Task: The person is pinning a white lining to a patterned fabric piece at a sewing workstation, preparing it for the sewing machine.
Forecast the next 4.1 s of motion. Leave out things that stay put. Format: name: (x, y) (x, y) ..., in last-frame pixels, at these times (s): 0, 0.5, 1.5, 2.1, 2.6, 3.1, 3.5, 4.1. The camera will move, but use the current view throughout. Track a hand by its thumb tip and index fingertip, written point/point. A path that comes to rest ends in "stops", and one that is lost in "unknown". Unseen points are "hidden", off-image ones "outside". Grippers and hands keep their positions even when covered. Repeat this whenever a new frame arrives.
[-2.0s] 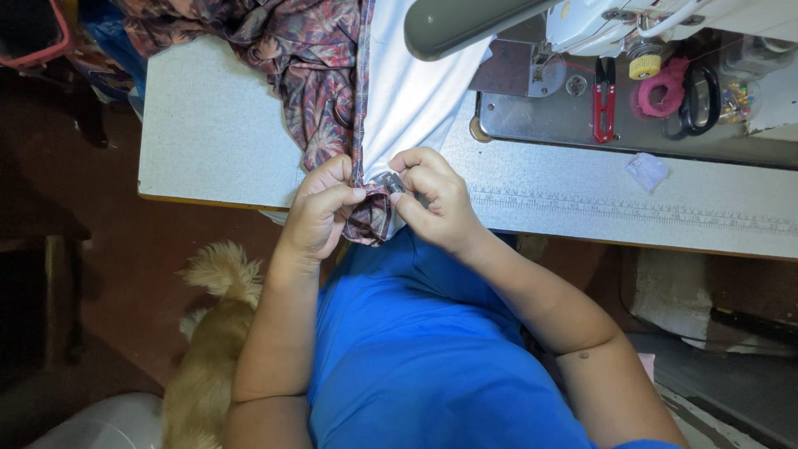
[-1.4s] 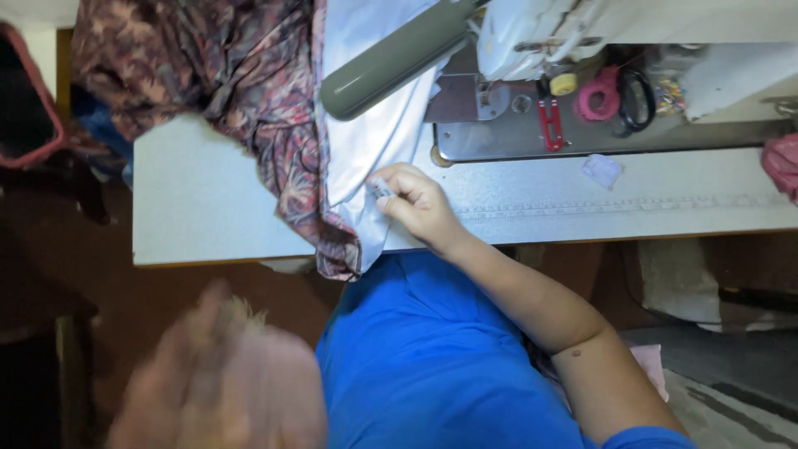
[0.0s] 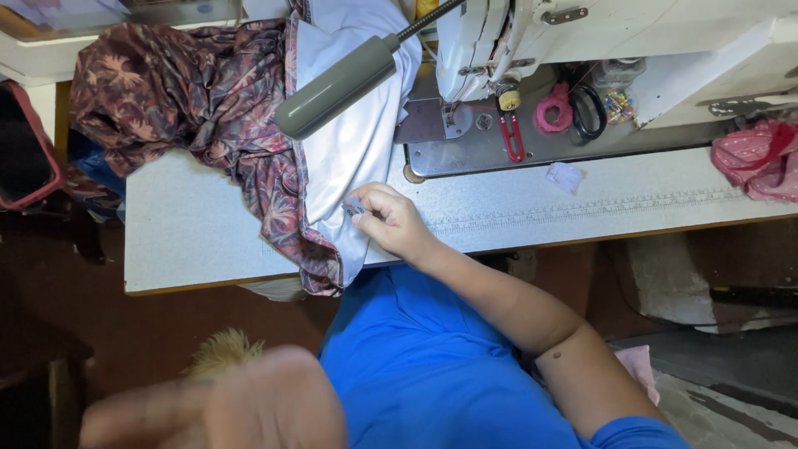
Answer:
floral patterned garment with white lining: (277, 125) (277, 137) (290, 164) (292, 175) stops
small metal razor blade: (354, 206) (358, 207) (343, 232) (336, 248) (336, 252) (349, 240) (334, 259) (329, 262)
left hand: (202, 329)/(112, 325) (294, 230)/(257, 201) (321, 248)/(321, 256) (321, 256)/(314, 264) (323, 262)/(313, 269) (327, 260)/(317, 275) (317, 272)/(315, 282) (315, 272)/(309, 281)
right hand: (355, 215)/(368, 223) (357, 214)/(368, 221) (342, 239)/(356, 247) (337, 252)/(354, 259) (333, 257)/(353, 262) (348, 248)/(364, 256) (333, 266)/(353, 270) (328, 268)/(349, 273)

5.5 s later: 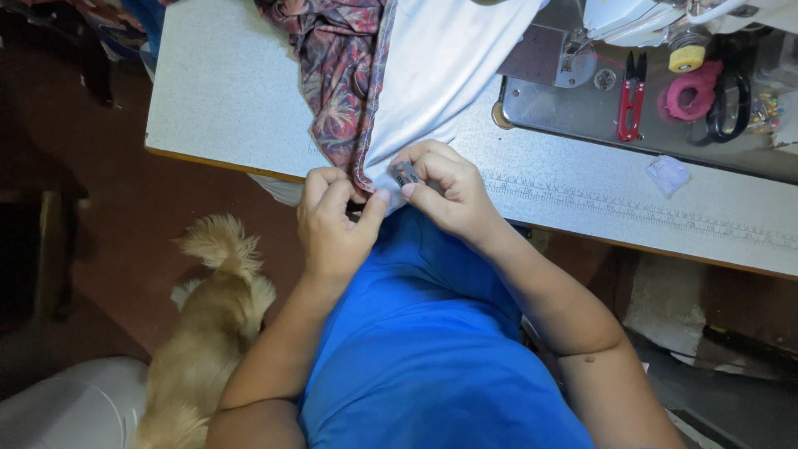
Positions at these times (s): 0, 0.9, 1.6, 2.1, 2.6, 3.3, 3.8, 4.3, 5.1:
small metal razor blade: (404, 175) (376, 200) (378, 201) (393, 185) (383, 200) (376, 209) (372, 207) (371, 208) (395, 179)
left hand: (380, 191)/(357, 204) (360, 200)/(355, 208) (355, 207)/(348, 216) (353, 203)/(348, 213) (368, 207)/(358, 216) (357, 212)/(351, 221) (353, 217)/(344, 225) (341, 220)/(334, 226) (370, 196)/(362, 200)
right hand: (401, 185)/(420, 198) (376, 202)/(397, 208) (380, 207)/(399, 211) (395, 195)/(412, 203) (381, 208)/(402, 215) (376, 214)/(395, 218) (375, 214)/(393, 217) (374, 216)/(392, 219) (393, 189)/(415, 195)

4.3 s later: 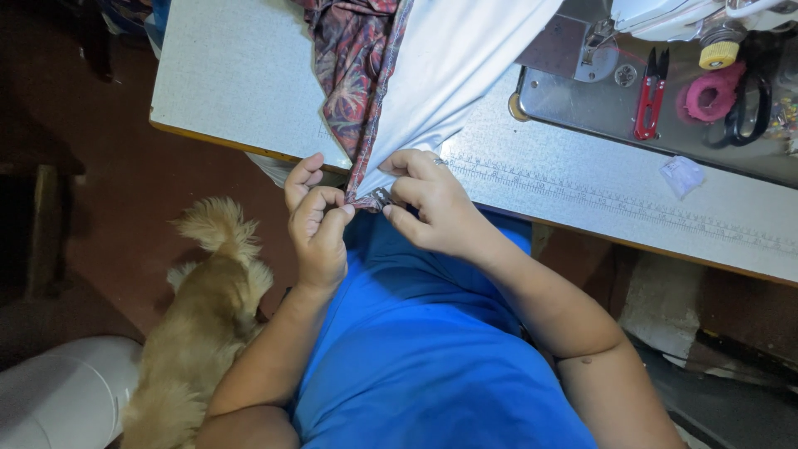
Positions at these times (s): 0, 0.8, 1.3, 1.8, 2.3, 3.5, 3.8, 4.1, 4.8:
small metal razor blade: (382, 197) (408, 168) (401, 173) (390, 181) (393, 183) (397, 187) (385, 188) stops
left hand: (350, 208)/(343, 214) (381, 184)/(372, 189) (381, 176)/(369, 183) (374, 183)/(362, 191) (366, 189)/(357, 197) (373, 185)/(360, 193) (369, 191)/(357, 196) (368, 193)/(356, 198) (363, 198)/(353, 201)
right hand: (384, 205)/(403, 209) (406, 179)/(427, 186) (403, 182)/(423, 196) (391, 187)/(411, 197) (392, 190)/(413, 199) (396, 194)/(415, 206) (387, 193)/(407, 200) (385, 195)/(404, 200) (383, 198)/(402, 203)

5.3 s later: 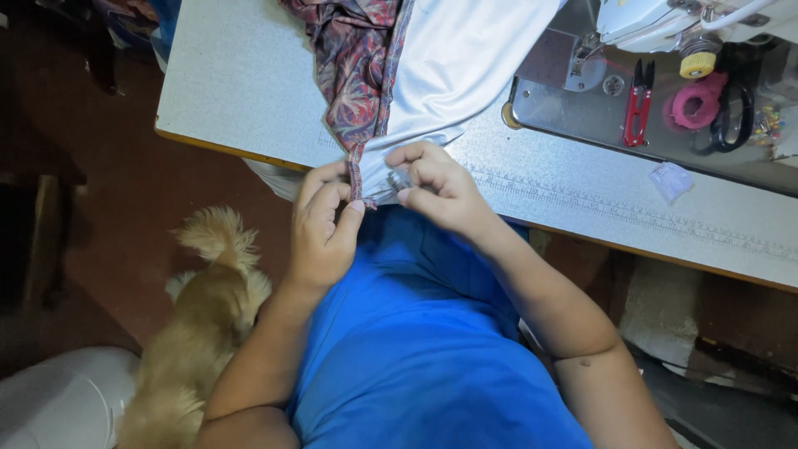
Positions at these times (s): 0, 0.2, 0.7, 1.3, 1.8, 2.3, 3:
floral patterned garment with white lining: (391, 71) (396, 69) (398, 64) (394, 63) (403, 76) (474, 92) (436, 79)
small metal razor blade: (400, 180) (418, 158) (423, 153) (394, 197) (478, 227) hidden hidden
left hand: (361, 201)/(356, 206) (372, 182)/(371, 193) (408, 183)/(382, 197) (361, 195)/(365, 193) (435, 298)/(478, 255) (421, 197)/(410, 189) (392, 299)/(393, 287)
right hand: (395, 196)/(414, 199) (414, 173)/(429, 180) (422, 163)/(431, 172) (396, 208)/(415, 212) (486, 234)/(494, 243) outside (736, 272)/(713, 244)

